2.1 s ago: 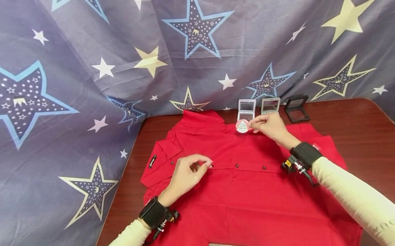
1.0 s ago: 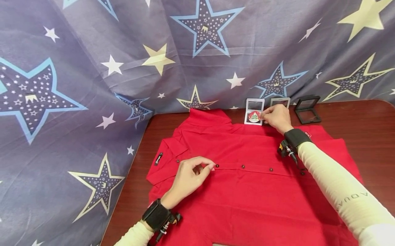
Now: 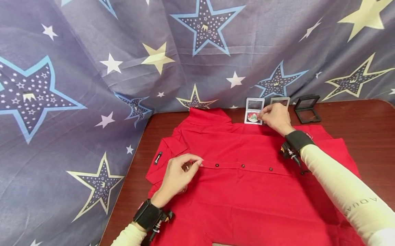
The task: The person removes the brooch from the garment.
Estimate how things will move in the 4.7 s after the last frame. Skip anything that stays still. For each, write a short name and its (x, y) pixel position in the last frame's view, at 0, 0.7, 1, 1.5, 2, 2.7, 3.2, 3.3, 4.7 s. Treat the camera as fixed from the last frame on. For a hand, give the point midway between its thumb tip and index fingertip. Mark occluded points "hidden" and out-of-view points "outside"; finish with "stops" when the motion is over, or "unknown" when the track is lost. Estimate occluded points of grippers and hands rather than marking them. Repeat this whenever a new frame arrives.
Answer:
left hand: (195, 162) (184, 158) (180, 159) (177, 162) (179, 165) (179, 169) (179, 170) stops
right hand: (252, 115) (240, 124) (231, 131) (218, 144) (204, 156) (193, 169) (190, 170) (189, 171) (189, 168)

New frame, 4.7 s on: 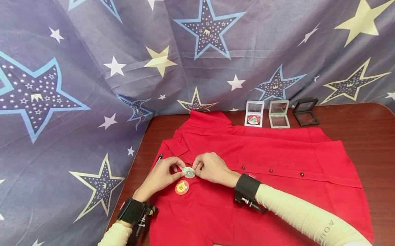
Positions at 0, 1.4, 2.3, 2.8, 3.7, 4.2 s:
white and green round brooch: (188, 172) (188, 176) (188, 180) stops
right hand: (190, 169) (185, 176) (187, 179) (186, 178) stops

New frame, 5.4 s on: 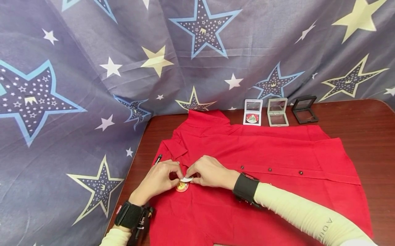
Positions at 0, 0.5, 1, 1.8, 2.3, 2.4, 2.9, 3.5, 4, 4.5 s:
white and green round brooch: (186, 180) (187, 178) (188, 176) (187, 171) (187, 171) (187, 171) (187, 173) (186, 177) (188, 178) (198, 169)
left hand: (173, 179) (174, 178) (174, 176) (175, 171) stops
right hand: (182, 178) (183, 177) (186, 175) (187, 169) (186, 168) (186, 168) (186, 170) (185, 173) (186, 174) (197, 166)

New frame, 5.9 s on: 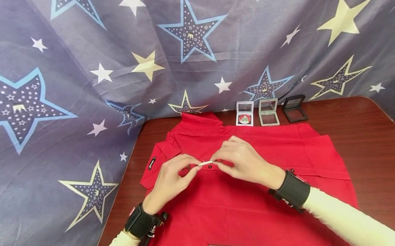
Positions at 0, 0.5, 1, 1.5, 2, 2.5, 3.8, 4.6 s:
white and green round brooch: (206, 163) (209, 163) (212, 165) (213, 166) (215, 167) stops
left hand: (193, 167) (194, 164) (197, 167) (199, 166) (201, 167) (202, 168) stops
right hand: (206, 162) (209, 162) (211, 164) (214, 160) (214, 163) (215, 166) stops

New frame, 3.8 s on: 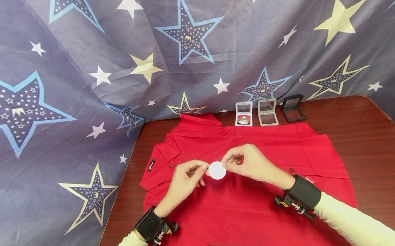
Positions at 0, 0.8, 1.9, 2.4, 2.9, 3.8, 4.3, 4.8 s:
left hand: (201, 167) (203, 169) (205, 174) (205, 174) (205, 176) (207, 173) (205, 171) (205, 171)

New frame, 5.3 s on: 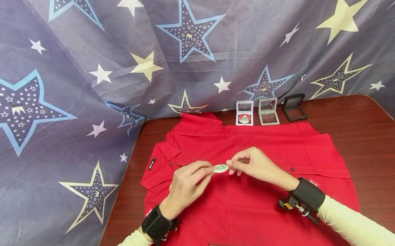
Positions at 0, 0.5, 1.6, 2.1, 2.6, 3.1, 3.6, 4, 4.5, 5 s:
white and green round brooch: (221, 168) (222, 172) (224, 166) (221, 168) (220, 168) (221, 169) (225, 168) (235, 151) (249, 131) (263, 119)
left hand: (206, 171) (207, 172) (209, 173) (207, 173) (205, 168) (207, 168) (207, 169) (201, 170) (192, 170) (184, 170)
right hand: (220, 166) (220, 169) (222, 163) (221, 165) (220, 170) (221, 167) (223, 163) (233, 148) (248, 128) (260, 118)

